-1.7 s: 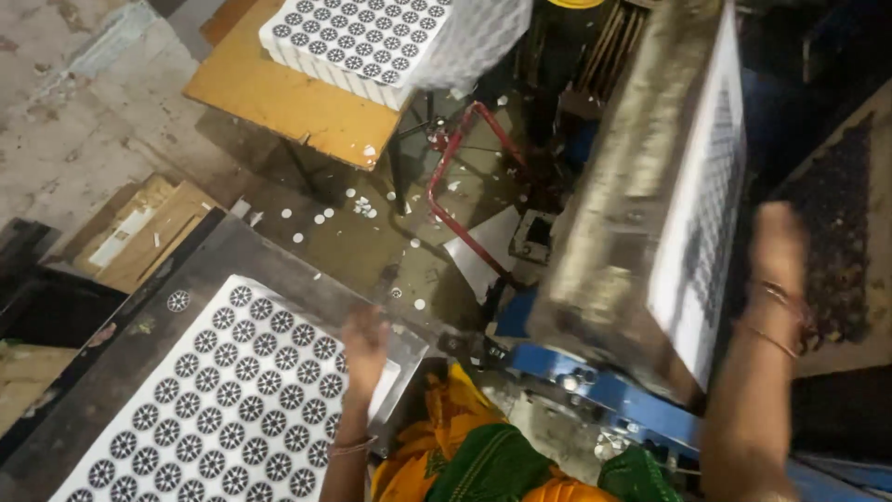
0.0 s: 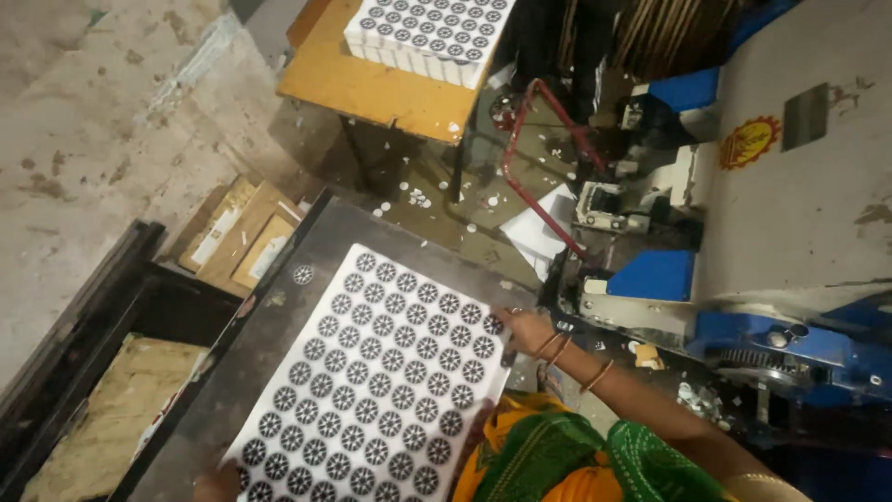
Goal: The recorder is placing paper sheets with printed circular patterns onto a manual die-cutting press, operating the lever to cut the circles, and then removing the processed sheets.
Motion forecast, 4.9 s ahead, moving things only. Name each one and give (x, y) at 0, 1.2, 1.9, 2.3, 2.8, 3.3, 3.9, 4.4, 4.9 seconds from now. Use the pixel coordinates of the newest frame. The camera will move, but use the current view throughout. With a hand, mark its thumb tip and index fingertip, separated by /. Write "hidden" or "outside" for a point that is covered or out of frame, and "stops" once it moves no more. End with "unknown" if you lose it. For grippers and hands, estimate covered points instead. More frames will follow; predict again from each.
sheet printed with black circles: (365, 397) (386, 411) hidden hidden hidden hidden hidden hidden hidden
sheet printed with black circles: hidden (583, 222) (383, 427) (392, 409) (366, 417) (341, 435) (341, 435) hidden hidden
sheet printed with black circles: hidden (705, 108) (705, 108) (705, 108) (705, 108) (705, 108) (511, 272) (377, 417) (394, 404)
left hand: (206, 451)/(170, 471) (522, 272)/(513, 266) outside (241, 464)/(236, 454) (379, 356)/(364, 345) (528, 292)/(519, 276) (405, 346)/(402, 338) outside (248, 461)/(237, 459)
right hand: (511, 348)/(496, 310) (556, 297)/(553, 265) (488, 407)/(453, 356) (523, 353)/(503, 311) (587, 324)/(583, 316) (871, 135)/(867, 143) (537, 327)/(525, 304) (490, 385)/(475, 359) (522, 357)/(508, 311)

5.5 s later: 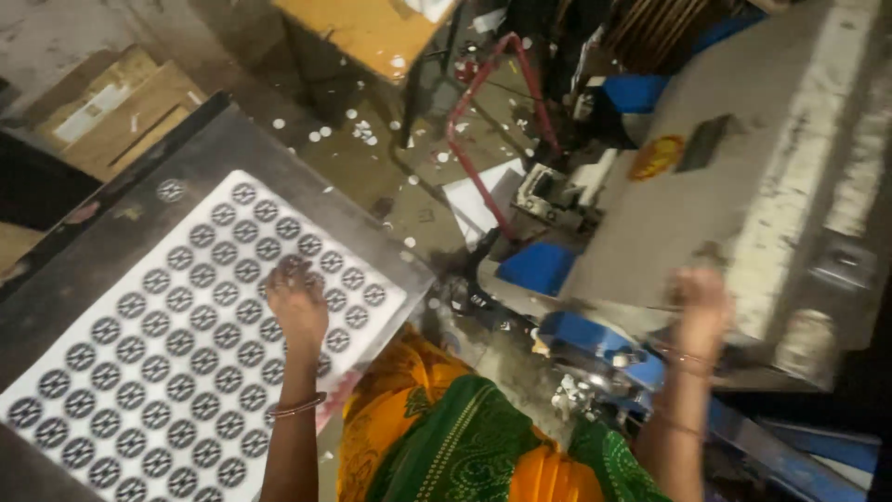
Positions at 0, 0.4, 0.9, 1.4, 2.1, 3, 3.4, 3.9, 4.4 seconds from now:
sheet printed with black circles: (195, 356) (181, 368) (181, 368) hidden hidden hidden hidden hidden hidden
sheet printed with black circles: hidden (703, 155) (376, 240) (212, 403) (225, 378) (245, 322) (245, 322) hidden hidden
sheet printed with black circles: hidden (641, 13) (641, 13) hidden hidden (660, 186) (396, 240) (222, 386) (239, 370)
left hand: (315, 284)/(299, 263) (454, 275)/(450, 258) (266, 291)/(256, 290) (64, 450)/(39, 458) (79, 376)/(62, 366) (458, 282)/(456, 262) (277, 294)/(278, 298) (88, 454)/(64, 462) (90, 386)/(79, 391)
right hand: (697, 286)/(685, 286) (697, 231)/(686, 197) (402, 320)/(397, 298) (355, 361)/(342, 316) (406, 340)/(413, 300) (579, 204)/(620, 190) (421, 309)/(414, 288) (375, 347)/(368, 307) (416, 331)/(416, 284)

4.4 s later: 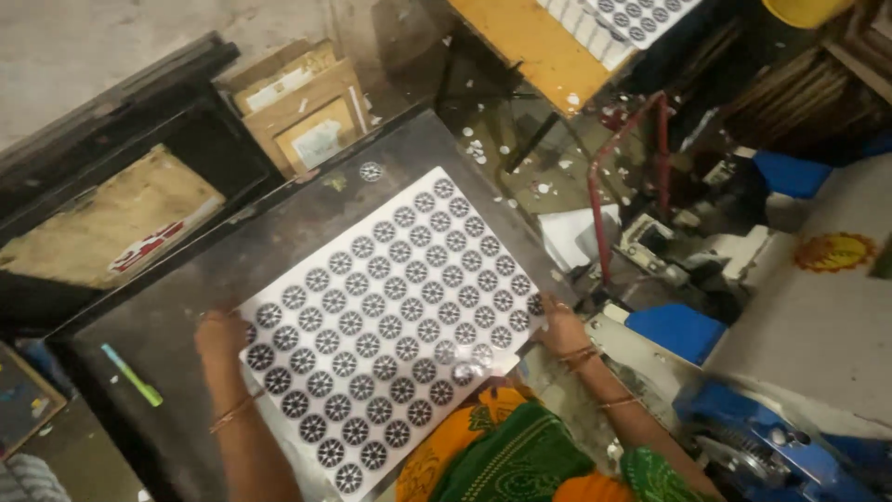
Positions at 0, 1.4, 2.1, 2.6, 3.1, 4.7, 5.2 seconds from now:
sheet printed with black circles: (387, 328) (344, 345) hidden hidden hidden hidden hidden
sheet printed with black circles: hidden (599, 255) (406, 344) (399, 344) (413, 288) hidden hidden
sheet printed with black circles: hidden (870, 218) hidden hidden hidden (447, 334) (510, 334)
left hand: (236, 309)/(223, 311) (488, 271)/(472, 264) (239, 351)/(211, 358) (246, 322)/(232, 297) (374, 274)/(360, 263) (250, 334)/(233, 309) unknown
right hand: (538, 336)/(548, 292) (586, 320)/(583, 290) (520, 346)/(518, 285) (535, 339)/(524, 288) (827, 311)/(808, 315) (556, 362)/(549, 311) (547, 342)/(551, 313)

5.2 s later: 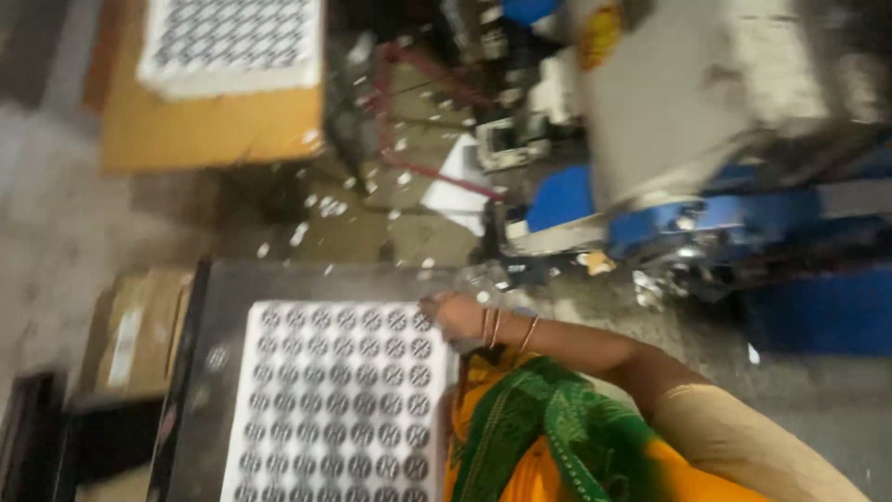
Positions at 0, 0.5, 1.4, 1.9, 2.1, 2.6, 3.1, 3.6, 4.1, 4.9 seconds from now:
sheet printed with black circles: (341, 411) (395, 315) hidden hidden hidden hidden hidden hidden hidden hidden
sheet printed with black circles: outside outside (353, 396) (355, 432) (353, 425) (335, 441) (354, 382) (354, 382) hidden hidden
sheet printed with black circles: hidden outside outside hidden hidden hidden (612, 19) (409, 234) (362, 409) (351, 403)
right hand: (443, 331)/(425, 310) (672, 67)/(665, 72) (435, 343)/(416, 330) (477, 331)/(422, 296) (468, 319)/(437, 291) (517, 272)/(514, 262) (615, 39)/(624, 40) (472, 300)/(453, 282) (459, 345)/(423, 316) (511, 279)/(500, 258)

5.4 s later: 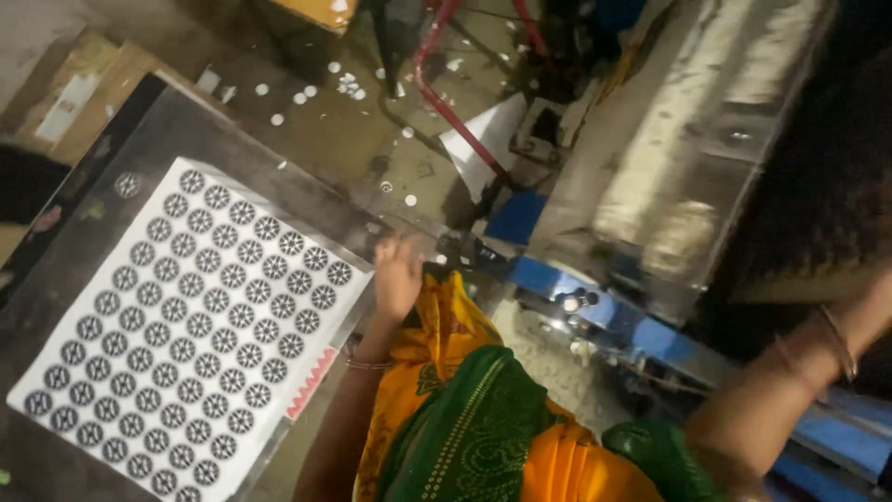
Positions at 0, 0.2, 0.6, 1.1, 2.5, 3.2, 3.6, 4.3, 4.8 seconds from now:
sheet printed with black circles: hidden (717, 76) (391, 192) (148, 389) (183, 338) (183, 338) hidden hidden hidden
sheet printed with black circles: hidden hidden (583, 81) hidden hidden (265, 251) (149, 385) (159, 355) (158, 362)
left hand: (419, 251)/(416, 231) (443, 253)/(439, 233) (335, 239)/(332, 236) (94, 451)/(79, 452) (384, 246)/(375, 227) (201, 309)/(190, 301) (91, 421)/(75, 430) (91, 358)/(58, 367) (329, 269)/(313, 249)

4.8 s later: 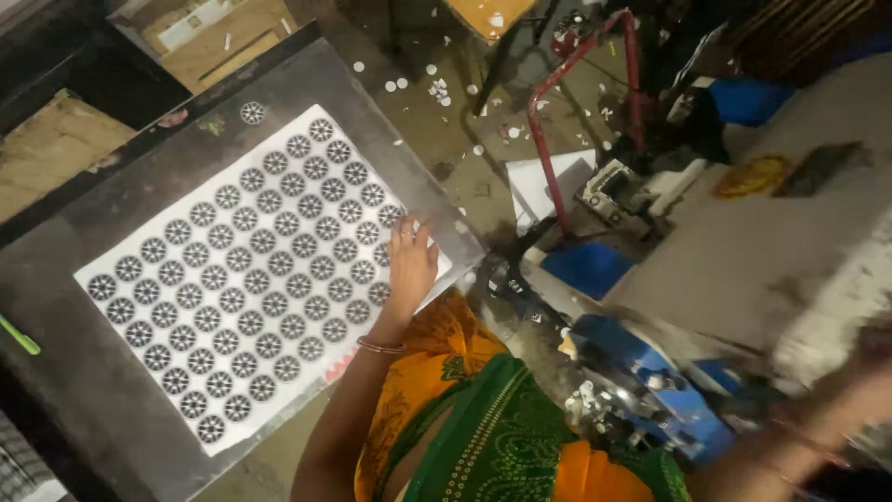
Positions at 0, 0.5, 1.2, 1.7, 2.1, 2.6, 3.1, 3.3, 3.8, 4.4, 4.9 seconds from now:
sheet printed with black circles: hidden (714, 193) (261, 295) (265, 273) (275, 260) (263, 277) (263, 277) (263, 277) hidden hidden hidden
sheet printed with black circles: hidden (827, 70) (827, 70) hidden hidden hidden (588, 191) (507, 187) (281, 276) (299, 265) (345, 228)
left hand: (434, 247)/(430, 223) (544, 244)/(539, 227) (157, 296)/(146, 301) (157, 250)/(154, 244) (201, 233)/(170, 226) (449, 236)/(449, 216) (516, 220)/(515, 213) (378, 208)/(376, 211) (155, 300)/(132, 297) (153, 251)/(147, 246) (300, 228)/(288, 219)
right hand: (819, 306)/(808, 298) (628, 214)/(648, 216) (391, 290)/(394, 263) (456, 287)/(463, 235) (467, 288)/(477, 250) outside (524, 234)/(531, 220) (492, 255)/(492, 229) (410, 288)/(409, 248) (465, 274)/(469, 229) (694, 280)/(689, 280)

